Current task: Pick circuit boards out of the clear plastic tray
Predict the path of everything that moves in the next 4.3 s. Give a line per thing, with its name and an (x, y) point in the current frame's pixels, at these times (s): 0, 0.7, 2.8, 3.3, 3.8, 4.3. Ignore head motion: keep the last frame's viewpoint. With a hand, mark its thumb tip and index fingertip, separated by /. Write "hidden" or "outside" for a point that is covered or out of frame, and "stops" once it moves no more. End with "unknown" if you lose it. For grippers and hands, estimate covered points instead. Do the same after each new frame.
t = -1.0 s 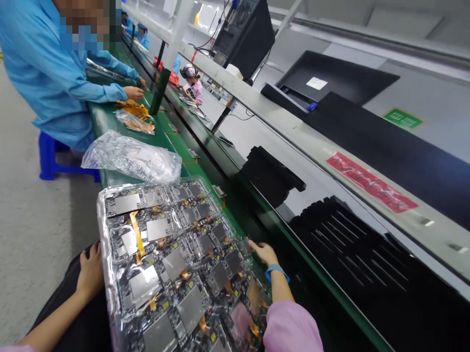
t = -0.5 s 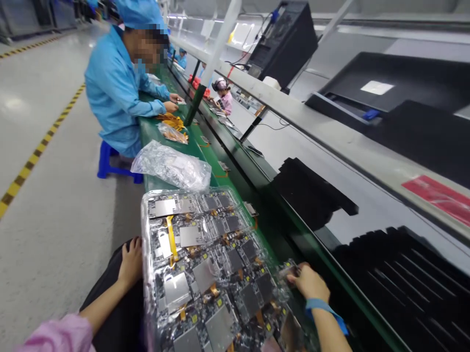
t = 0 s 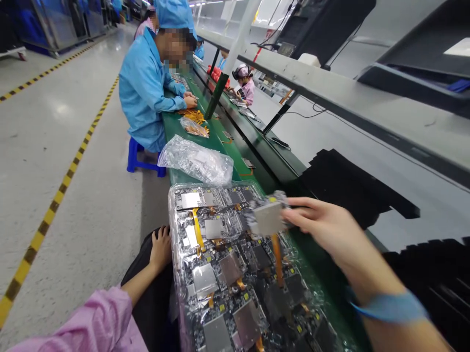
circuit board with orange ribbon cable: (267, 216) (210, 196) stops
circuit board with orange ribbon cable: (291, 213) (291, 213) (301, 230) (260, 218) (198, 230) (196, 232)
right hand: (263, 205)/(266, 201) (213, 195)/(213, 192) (307, 226)/(308, 223) (277, 210)/(277, 205) (206, 224)/(211, 219) (207, 228)/(212, 220)

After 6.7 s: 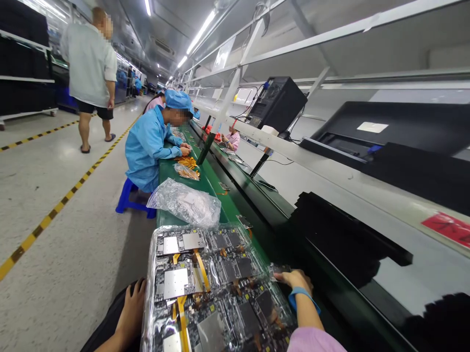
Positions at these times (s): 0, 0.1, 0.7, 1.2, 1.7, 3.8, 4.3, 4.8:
circuit board with orange ribbon cable: hidden (278, 271) (270, 253) (195, 279) stops
circuit board with orange ribbon cable: (245, 222) (245, 222) (245, 222) (245, 222) (245, 222) hidden (270, 274) (290, 261)
left hand: (141, 302)/(158, 282) (140, 303)/(159, 282) (137, 304)/(152, 286) (138, 302)/(150, 283) (138, 303)/(149, 285) (151, 300)/(161, 278) (136, 306)/(153, 284) (136, 303)/(146, 286)

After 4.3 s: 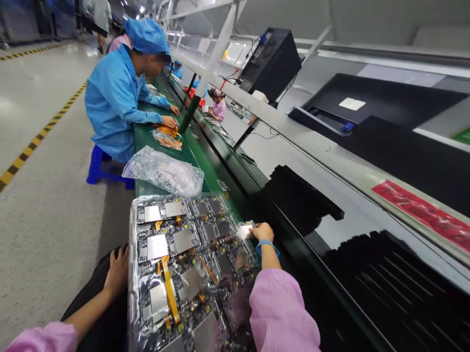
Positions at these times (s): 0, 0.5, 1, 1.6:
circuit board with orange ribbon cable: (246, 231) (265, 221) (160, 304) (162, 294)
left hand: (126, 263)/(142, 245) (127, 261)/(134, 247) stops
right hand: (251, 230)/(254, 227) (277, 223)/(280, 222) (177, 279)/(176, 265) (173, 280)/(178, 266)

